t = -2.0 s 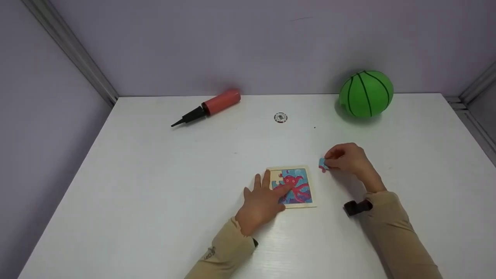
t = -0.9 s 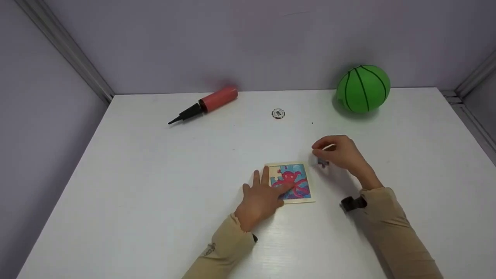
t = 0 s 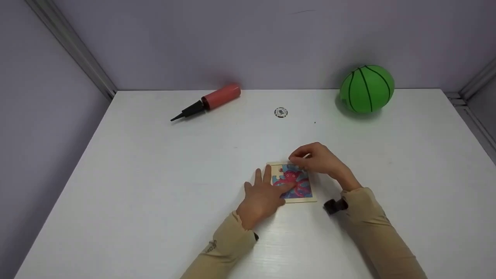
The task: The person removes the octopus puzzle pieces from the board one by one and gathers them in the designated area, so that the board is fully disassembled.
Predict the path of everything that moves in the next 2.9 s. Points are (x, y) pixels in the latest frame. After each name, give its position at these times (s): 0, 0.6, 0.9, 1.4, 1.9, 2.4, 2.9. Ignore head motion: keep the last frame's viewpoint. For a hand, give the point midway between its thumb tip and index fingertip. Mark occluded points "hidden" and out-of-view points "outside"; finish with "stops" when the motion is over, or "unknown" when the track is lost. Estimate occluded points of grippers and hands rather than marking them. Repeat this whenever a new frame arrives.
blue edge puzzle piece with octopus head top: (288, 169) (288, 169) (288, 169) (287, 169) (287, 168) (289, 168) (295, 155)

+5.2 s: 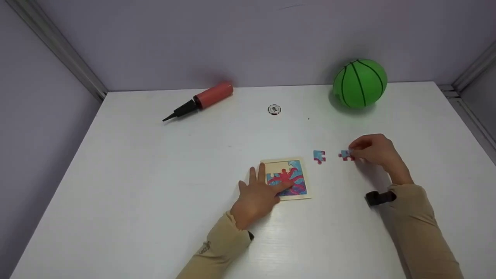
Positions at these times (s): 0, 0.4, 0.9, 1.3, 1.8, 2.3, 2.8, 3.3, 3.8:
mostly blue corner puzzle piece: (295, 165) (295, 165) (295, 165) (295, 165) (295, 165) (295, 165) (294, 165) (293, 163) (300, 151)
right hand: (349, 149) (338, 145) (308, 148) (293, 152) (295, 158) (295, 160) (295, 160) (293, 160) (301, 149)

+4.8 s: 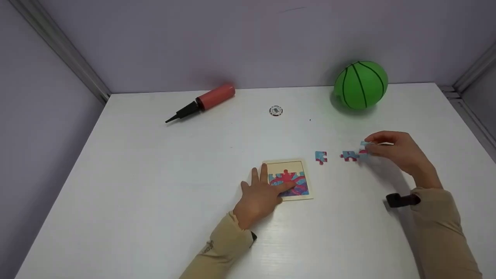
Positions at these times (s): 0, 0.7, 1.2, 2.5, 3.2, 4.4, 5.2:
mostly blue corner puzzle piece: (365, 147) (377, 155) stops
blue edge puzzle piece with red tentacle: (274, 178) (274, 178) (274, 178) (274, 178) (274, 178) (275, 173) (306, 167)
left hand: (287, 190) (287, 189) (287, 190) (285, 202) unknown
right hand: (364, 144) (376, 149) (376, 152) (290, 160) (276, 168) (277, 169) (310, 163)

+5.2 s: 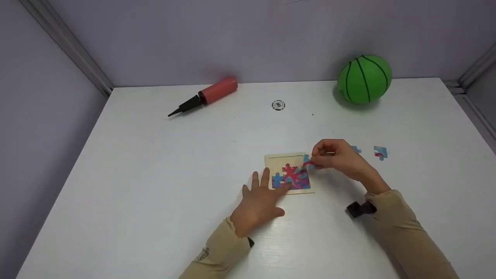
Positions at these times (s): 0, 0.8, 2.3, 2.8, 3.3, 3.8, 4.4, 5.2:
blue edge puzzle piece with red tentacle: (308, 161) (326, 170) hidden hidden hidden hidden hidden hidden
right hand: (312, 157) (328, 166) (291, 163) (288, 165) stops

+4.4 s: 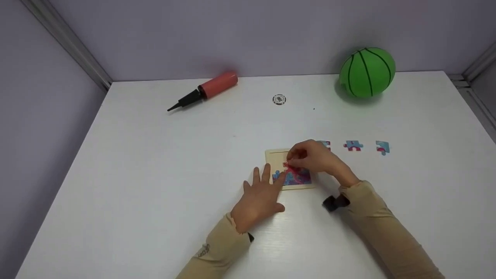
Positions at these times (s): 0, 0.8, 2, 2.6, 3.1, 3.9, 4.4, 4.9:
red octopus body puzzle piece: (291, 167) (291, 167) (307, 159) (350, 162) (357, 166) stops
right hand: (288, 161) (288, 161) (305, 151) (346, 154) (354, 157) (354, 157) (332, 150) (304, 153)

